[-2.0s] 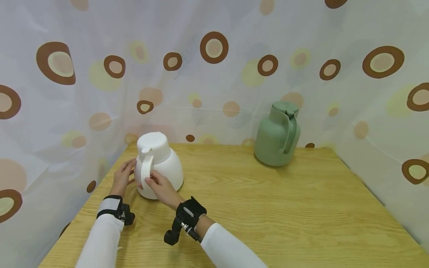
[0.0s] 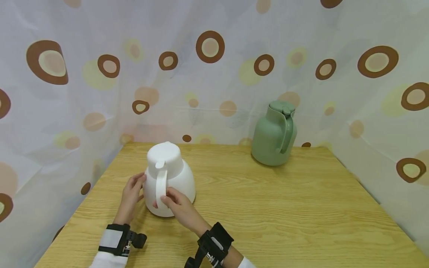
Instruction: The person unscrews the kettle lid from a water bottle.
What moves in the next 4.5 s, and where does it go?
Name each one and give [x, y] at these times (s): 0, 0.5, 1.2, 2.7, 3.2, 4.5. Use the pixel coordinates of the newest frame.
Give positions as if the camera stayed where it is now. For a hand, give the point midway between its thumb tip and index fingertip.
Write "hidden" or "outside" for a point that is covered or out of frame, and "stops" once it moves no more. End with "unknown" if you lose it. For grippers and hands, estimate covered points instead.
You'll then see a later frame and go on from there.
white kettle: [169, 187] [173, 192] [175, 198] [176, 202] [172, 203] [172, 202]
white kettle lid: [164, 154] [167, 158] [169, 163] [171, 168] stops
left hand: [151, 172] [154, 177] [155, 182] [157, 189] [172, 206] [171, 209]
right hand: [166, 194] [168, 201] [169, 208] [178, 197] [168, 173] [170, 174]

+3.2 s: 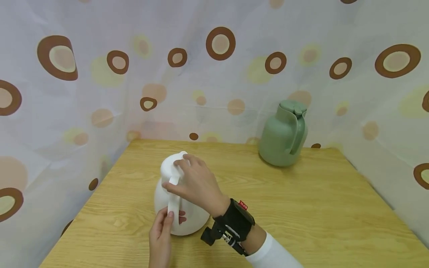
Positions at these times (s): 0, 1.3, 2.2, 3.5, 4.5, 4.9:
right hand: [177, 173] [179, 174] [181, 174] [183, 175] [186, 172] [187, 170]

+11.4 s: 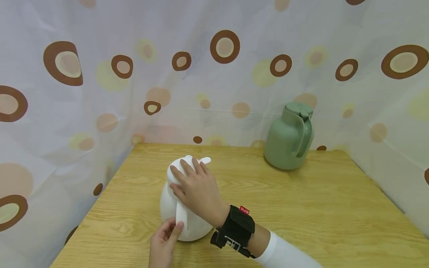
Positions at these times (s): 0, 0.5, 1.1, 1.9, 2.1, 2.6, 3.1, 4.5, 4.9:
right hand: [178, 174] [180, 177] [182, 177] [183, 178] [185, 179] [181, 176] [182, 178] [185, 177] [188, 179]

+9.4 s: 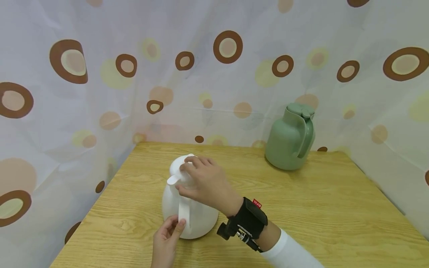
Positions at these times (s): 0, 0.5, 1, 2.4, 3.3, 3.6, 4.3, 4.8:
white kettle lid: [188, 168] [188, 168] [188, 168] [188, 167] [187, 168] [187, 168] [187, 166] [207, 149]
right hand: [186, 176] [182, 175] [191, 178] [191, 171] [180, 172] [182, 171] [183, 169] [208, 146]

